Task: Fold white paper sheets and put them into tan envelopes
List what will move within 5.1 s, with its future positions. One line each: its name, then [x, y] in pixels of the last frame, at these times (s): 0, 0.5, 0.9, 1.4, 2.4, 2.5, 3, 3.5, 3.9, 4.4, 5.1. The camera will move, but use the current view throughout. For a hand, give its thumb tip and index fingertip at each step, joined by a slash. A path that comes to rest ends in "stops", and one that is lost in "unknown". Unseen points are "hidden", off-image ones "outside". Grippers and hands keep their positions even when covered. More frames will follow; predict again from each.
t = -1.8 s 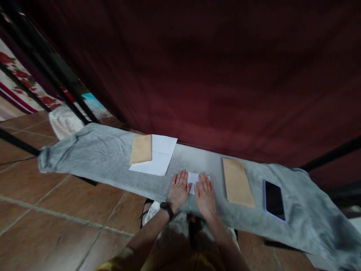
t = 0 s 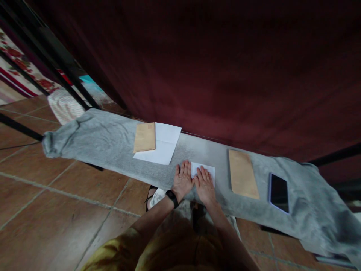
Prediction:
tan paper envelope: [145, 137] [145, 137] [145, 137] [145, 137] [145, 137] [145, 137] [147, 147] [149, 160] [173, 172] [176, 179] [184, 186]
left hand: [194, 177]/[190, 163] [192, 174]/[189, 162] [207, 178]/[203, 167] [194, 175]/[191, 164] [172, 160]/[171, 152] [153, 149]/[149, 145] unknown
right hand: [196, 178]/[198, 169] [204, 178]/[209, 169] [208, 180]/[208, 170] [204, 178]/[209, 169] [197, 177]/[202, 168] [197, 177]/[202, 168] [198, 178]/[201, 169] [197, 177]/[201, 168] [199, 178]/[196, 172] [196, 188]/[192, 184] [205, 191]/[200, 187]

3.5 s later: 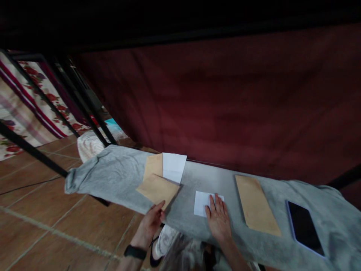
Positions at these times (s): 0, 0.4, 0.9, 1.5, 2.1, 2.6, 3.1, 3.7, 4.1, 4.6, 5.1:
folded white paper sheet: [208, 205] [208, 205] [208, 205] [208, 205] [208, 205] [208, 205] [208, 205] [208, 205] [208, 205] [216, 203] [228, 196]
tan paper envelope: [159, 190] [181, 203] [185, 212] [194, 219] [196, 226] [196, 221] [199, 233] [181, 222] [180, 224] [181, 223] [183, 217]
left hand: [165, 203]/[159, 206] [196, 219]/[190, 217] [197, 226]/[194, 226] [202, 244]/[200, 220] [201, 244]/[201, 211] [204, 237]/[200, 205] [205, 248]/[209, 219] [188, 236]/[187, 206] [186, 239]/[186, 208] [187, 238]/[186, 208] [189, 230]/[189, 201]
right hand: [207, 208]/[210, 197] [209, 209]/[205, 202] [206, 222]/[202, 217] [216, 225]/[211, 220] [218, 222]/[215, 222] [234, 219]/[228, 214] [216, 226]/[212, 223] unknown

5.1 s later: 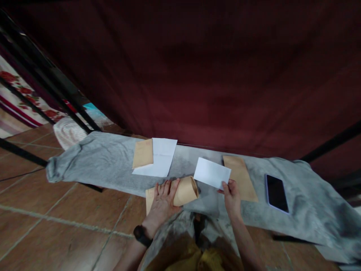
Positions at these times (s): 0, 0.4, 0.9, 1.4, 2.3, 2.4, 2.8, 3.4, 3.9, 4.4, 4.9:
folded white paper sheet: [212, 173] [208, 185] [211, 187] [207, 189] hidden hidden hidden hidden hidden hidden hidden
tan paper envelope: [172, 195] [173, 192] [174, 191] [181, 192] [184, 192] [185, 192] [185, 192] [197, 176] [197, 176] [192, 177] [192, 177]
left hand: [178, 205]/[178, 180] [179, 203]/[179, 178] [179, 203]/[180, 177] [185, 205]/[187, 179] [187, 205]/[191, 180] [187, 205]/[191, 180] [187, 205]/[192, 180] [193, 198]/[188, 190] [194, 195]/[187, 182] [185, 194]/[186, 184] [199, 168]/[197, 160]
right hand: [224, 182]/[224, 182] [222, 188]/[220, 188] [223, 191]/[224, 195] [210, 192]/[210, 198] [207, 193]/[203, 193] [207, 193]/[204, 192] [207, 193]/[206, 187] [209, 190]/[207, 187] [209, 195]/[207, 193] [202, 193]/[197, 185] [202, 192]/[197, 186]

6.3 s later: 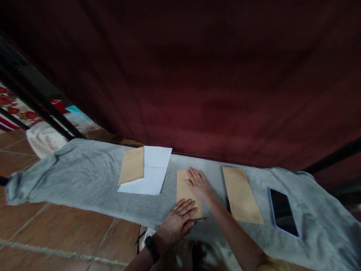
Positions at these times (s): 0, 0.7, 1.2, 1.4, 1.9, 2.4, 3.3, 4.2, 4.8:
left hand: [193, 225]/[200, 211] [193, 225]/[199, 209] [192, 200]/[195, 192] [196, 187]/[195, 176] [197, 196]/[201, 186] [191, 221]/[197, 214] [181, 228]/[190, 212] [194, 235]/[196, 216] [183, 229]/[185, 215]
right hand: [188, 181]/[187, 172] [192, 205]/[190, 191] [199, 226]/[194, 211] [198, 225]/[194, 212] [201, 220]/[194, 213] [203, 219]/[196, 216] [200, 235]/[195, 219] [202, 236]/[195, 218] [204, 238]/[195, 219]

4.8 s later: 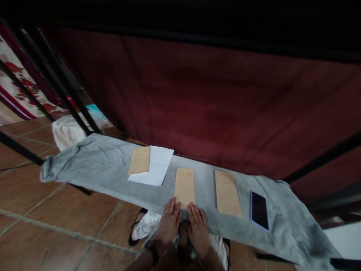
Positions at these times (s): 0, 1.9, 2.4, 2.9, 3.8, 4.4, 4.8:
left hand: [178, 214]/[180, 204] [178, 201]/[180, 195] [194, 186]/[195, 177] [198, 184]/[200, 176] [183, 215]/[192, 208] [179, 209]/[191, 203] [185, 218]/[194, 208]
right hand: [193, 223]/[188, 207] [191, 217]/[189, 204] [192, 218]/[190, 203] [192, 219]/[190, 204] [196, 208]/[191, 200] [192, 185]/[192, 177] [190, 185]/[192, 176]

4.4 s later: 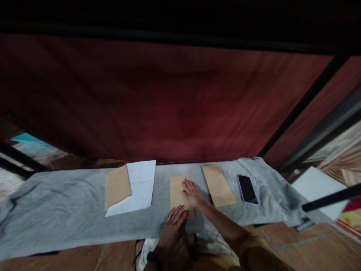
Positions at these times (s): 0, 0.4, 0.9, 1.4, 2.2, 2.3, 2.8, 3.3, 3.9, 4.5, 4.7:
left hand: [177, 223]/[188, 212] [186, 229]/[192, 216] [188, 233]/[191, 218] [188, 221]/[191, 209] [193, 199]/[193, 189] [193, 203]/[193, 192] [195, 225]/[196, 208] [188, 243]/[189, 218] [181, 244]/[185, 222] [181, 242]/[184, 221] [180, 241]/[183, 221]
right hand: [184, 192]/[182, 184] [182, 192]/[182, 183] [186, 212]/[183, 201] [196, 228]/[190, 217] [198, 227]/[190, 218] [198, 227]/[190, 219] [198, 226]/[190, 218] [190, 231]/[187, 216] [195, 224]/[190, 213] [189, 211]/[187, 199] [187, 201]/[186, 190]

